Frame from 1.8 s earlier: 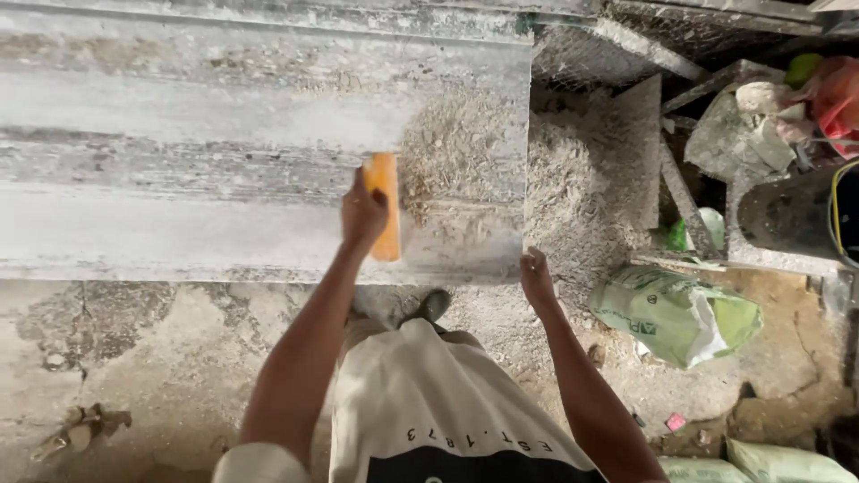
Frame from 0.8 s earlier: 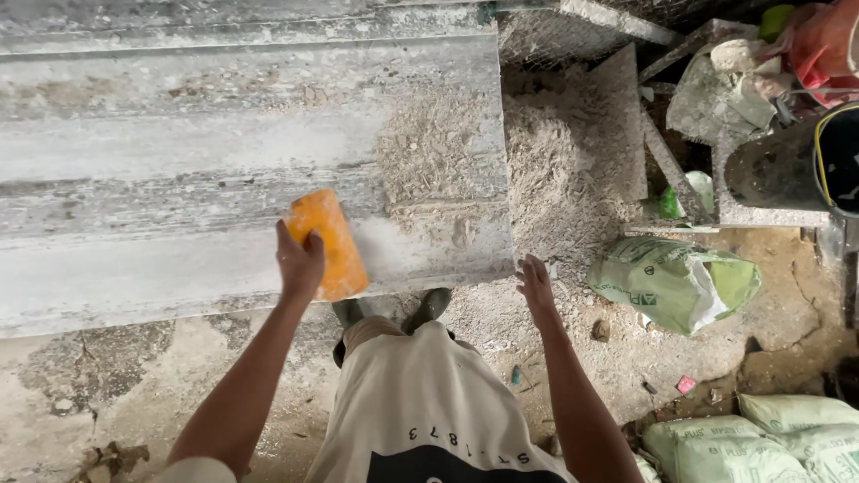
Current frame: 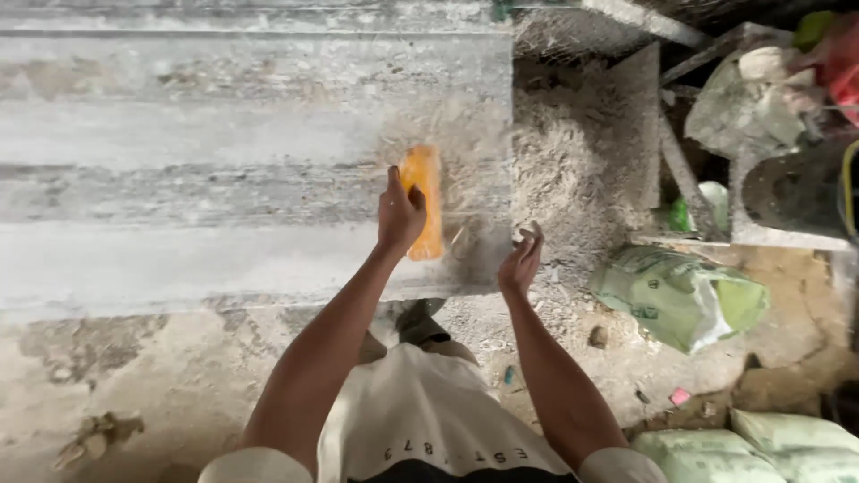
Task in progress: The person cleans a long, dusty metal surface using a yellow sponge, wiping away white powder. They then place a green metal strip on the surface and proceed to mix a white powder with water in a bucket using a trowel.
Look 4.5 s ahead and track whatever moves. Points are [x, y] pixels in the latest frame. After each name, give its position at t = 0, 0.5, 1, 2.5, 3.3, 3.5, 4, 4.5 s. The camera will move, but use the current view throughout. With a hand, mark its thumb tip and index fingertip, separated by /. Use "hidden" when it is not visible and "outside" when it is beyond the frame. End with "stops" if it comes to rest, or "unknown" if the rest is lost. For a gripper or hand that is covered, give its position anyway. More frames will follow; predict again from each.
orange plastic scraper: [423, 203] [345, 258] [390, 205] [392, 180] [274, 209] [461, 178] [267, 159] [435, 126]
left hand: [412, 189]/[396, 170] [338, 238]/[314, 220] [384, 192]/[366, 162] [390, 164]/[373, 138] [282, 196]/[258, 176] [442, 159]/[433, 142] [251, 146]/[237, 136] [417, 100]/[391, 73]
right hand: [537, 235]/[541, 219] [539, 237]/[536, 223] [564, 255]/[565, 253] [561, 235]/[564, 231] [532, 210]/[545, 202] [531, 212]/[546, 201] [545, 214]/[561, 205] [551, 231]/[569, 222]

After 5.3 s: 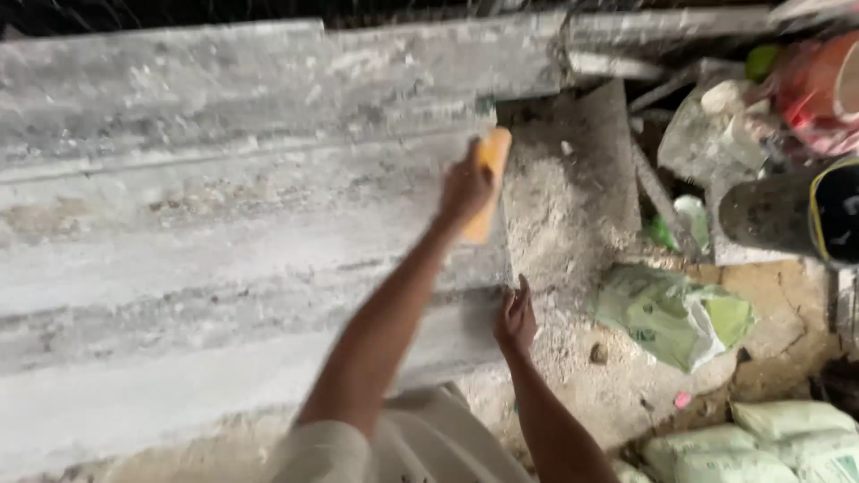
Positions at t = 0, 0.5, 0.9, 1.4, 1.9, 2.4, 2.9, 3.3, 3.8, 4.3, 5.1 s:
orange plastic scraper: [486, 185] [345, 262] [499, 225] [244, 380] outside outside outside outside outside outside outside
left hand: [478, 169]/[468, 143] [352, 252]/[337, 236] [495, 218]/[485, 188] [216, 433]/[184, 446] outside outside outside unknown
right hand: [510, 285]/[524, 271] [510, 278]/[520, 262] [545, 247]/[560, 232] [411, 193]/[409, 176] [78, 396]/[80, 382] outside outside unknown

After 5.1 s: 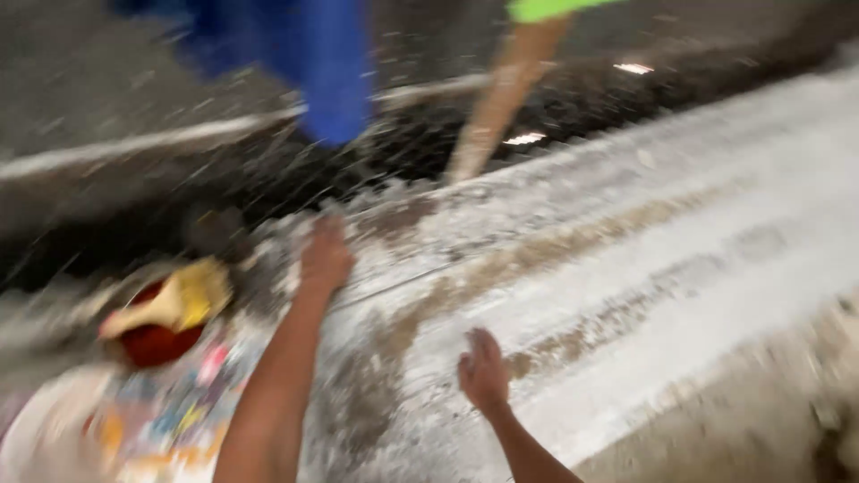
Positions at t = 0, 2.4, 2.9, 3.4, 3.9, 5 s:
long brown cornice mold with dusty gray back: [631, 161] [681, 378] [676, 370] [637, 322] [664, 336] [687, 326]
left hand: [345, 257]/[335, 222] outside outside unknown
right hand: [464, 356]/[469, 334] [682, 362]/[670, 379] [681, 367]/[697, 366] [646, 340]/[660, 337] [647, 341]/[654, 339] [537, 291]/[548, 267]

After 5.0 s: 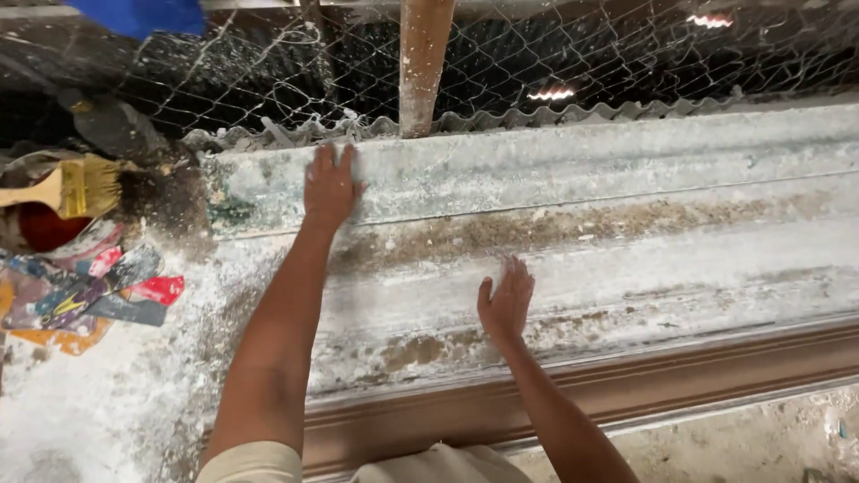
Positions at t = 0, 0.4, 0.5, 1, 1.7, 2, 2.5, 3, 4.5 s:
long green cornice mold with dusty back: [564, 164] [561, 162] [562, 162] [593, 188] [513, 238] [515, 233] [533, 238] [546, 296] [546, 296]
left hand: [363, 183]/[346, 144] [367, 182]/[337, 141] [367, 182]/[337, 143] [354, 208]/[347, 198] [277, 342]/[269, 331] [325, 330]/[321, 325] [373, 320]/[374, 279] [411, 352]/[408, 295] outside/[77, 452]
right hand: [487, 278]/[508, 255] [493, 274]/[513, 252] [493, 275]/[514, 253] [601, 221]/[607, 214] [517, 258]/[511, 264] [537, 252]/[529, 259] [537, 271]/[568, 271] [537, 313]/[563, 297] [70, 443]/[54, 449]

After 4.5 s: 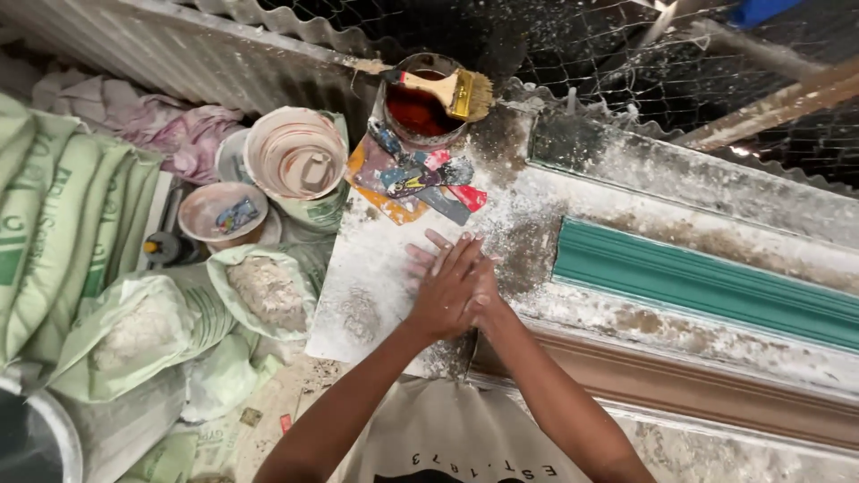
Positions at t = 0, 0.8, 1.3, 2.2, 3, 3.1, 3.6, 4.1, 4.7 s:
white plaster-stained mixing bucket: [295, 157] [295, 157] [297, 165] [275, 251] [374, 334] [388, 327] stops
small white rectangular scoop: [315, 170] [315, 170] [315, 170] [315, 170] [400, 286] [399, 288] [408, 246] [411, 240] [400, 254]
left hand: [478, 286]/[483, 251] [397, 225]/[393, 198] [297, 215]/[278, 222] [248, 319]/[234, 318] [356, 423]/[303, 427] [344, 426]/[277, 441] [374, 369]/[333, 342] [354, 341]/[345, 316] [351, 344]/[328, 332]
right hand: [480, 241]/[440, 240] [444, 265]/[454, 238] [416, 236]/[421, 210] [396, 239]/[396, 210] [409, 347]/[361, 332] [408, 361]/[368, 331] [389, 324]/[379, 287] [396, 287]/[382, 285] [386, 291]/[367, 299]

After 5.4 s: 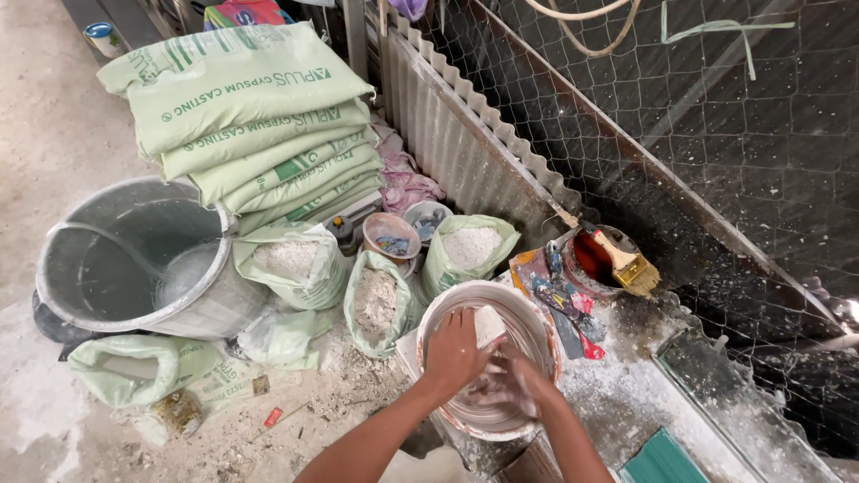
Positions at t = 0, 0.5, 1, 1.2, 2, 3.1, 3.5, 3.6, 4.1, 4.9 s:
white plaster-stained mixing bucket: [487, 360] [487, 360] [502, 354] [516, 346] [527, 336] stops
small white rectangular scoop: [487, 326] [490, 338] [503, 327] [505, 331] [501, 347] [511, 316] [510, 320] [511, 315] [515, 317] [520, 315]
putty knife with purple and yellow handle: [566, 307] [566, 307] [566, 307] [566, 307] [560, 305] [462, 313] [483, 324] [467, 282] [432, 273] [494, 331]
left hand: [502, 340]/[466, 309] [492, 357]/[496, 307] [474, 295]/[475, 267] [473, 296]/[472, 278] [546, 294]/[553, 287] [450, 354]/[442, 346] [464, 353]/[455, 346] [456, 318]/[447, 305] [455, 330]/[435, 313] [482, 353]/[471, 343]
right hand: [505, 338]/[487, 346] [492, 363]/[517, 324] [521, 352]/[543, 320] [521, 353]/[545, 323] [520, 358]/[543, 332] [513, 341]/[534, 311] [506, 339]/[533, 308] [508, 339]/[534, 310] [507, 336]/[543, 311] [510, 335]/[542, 313]

